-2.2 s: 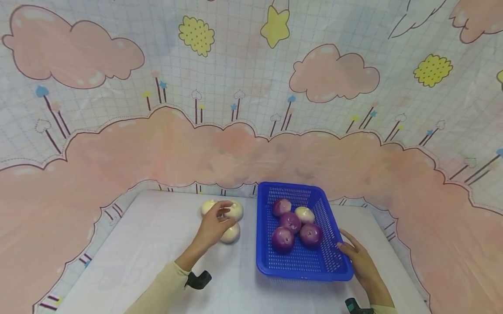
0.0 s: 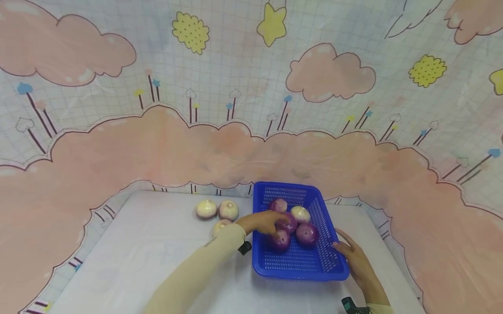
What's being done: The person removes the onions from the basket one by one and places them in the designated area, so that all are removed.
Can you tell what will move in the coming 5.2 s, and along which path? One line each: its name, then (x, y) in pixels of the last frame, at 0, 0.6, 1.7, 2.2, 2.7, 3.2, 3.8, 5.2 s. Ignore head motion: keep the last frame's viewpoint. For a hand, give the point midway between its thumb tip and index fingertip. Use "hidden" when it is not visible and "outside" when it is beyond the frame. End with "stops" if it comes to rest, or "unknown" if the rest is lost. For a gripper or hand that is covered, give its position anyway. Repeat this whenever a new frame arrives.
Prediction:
purple onion: (280, 240) (280, 239) (285, 231) (282, 229) (274, 224) (259, 218) (236, 215) (198, 224)
left hand: (277, 231) (278, 238) (282, 232) (279, 230) (270, 224) (254, 218) (232, 215) (194, 223)

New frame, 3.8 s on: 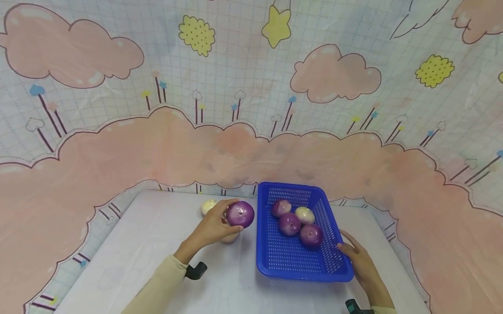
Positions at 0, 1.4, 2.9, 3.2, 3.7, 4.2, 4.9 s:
purple onion: (240, 215) (202, 223) (205, 226) stops
left hand: (236, 215) (198, 222) (198, 211) (205, 210) (229, 213) (245, 212) (267, 201)

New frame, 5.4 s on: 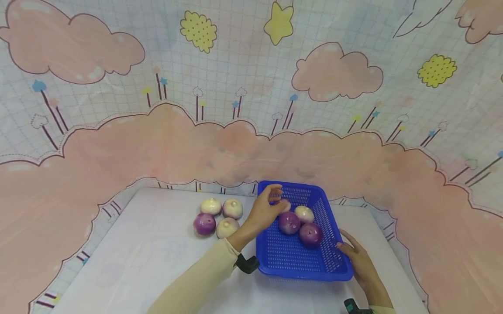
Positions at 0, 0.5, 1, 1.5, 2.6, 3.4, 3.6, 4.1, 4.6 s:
purple onion: (289, 222) (289, 222) (289, 222) (289, 222) (289, 222) (290, 226) (292, 224) (297, 214) (296, 211)
left hand: (280, 194) (286, 193) (289, 201) (286, 209) (283, 219) (283, 223) (285, 219) (291, 211) (289, 207)

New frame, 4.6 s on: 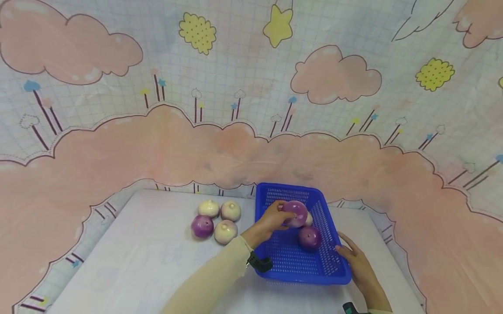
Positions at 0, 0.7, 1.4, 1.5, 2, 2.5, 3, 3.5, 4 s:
purple onion: (295, 214) (287, 212) (268, 211) (264, 211) (249, 218) (240, 230) (231, 242) (226, 249) (212, 249)
left hand: (287, 210) (280, 208) (260, 209) (257, 209) (242, 216) (233, 228) (225, 241) (219, 247) (205, 247)

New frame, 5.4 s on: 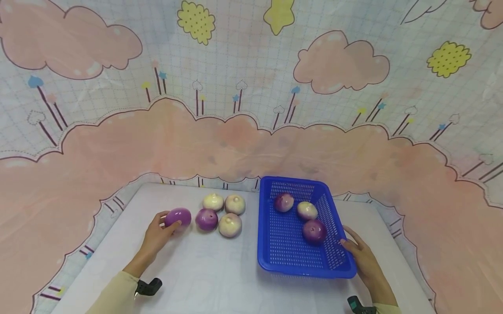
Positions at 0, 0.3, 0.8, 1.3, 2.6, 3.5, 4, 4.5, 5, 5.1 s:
left hand: (170, 217) (172, 216) (175, 215) (175, 215) (207, 198) (254, 195) (274, 194) (292, 197) (301, 200) (303, 201)

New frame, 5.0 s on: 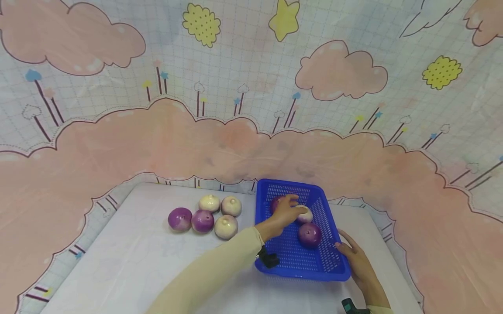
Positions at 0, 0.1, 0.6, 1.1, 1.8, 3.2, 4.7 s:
purple onion: (310, 235) (310, 235) (310, 235) (310, 235) (310, 236) (314, 241) (304, 217)
left hand: (298, 203) (300, 204) (304, 211) (304, 220) (306, 228) (307, 236) (293, 213)

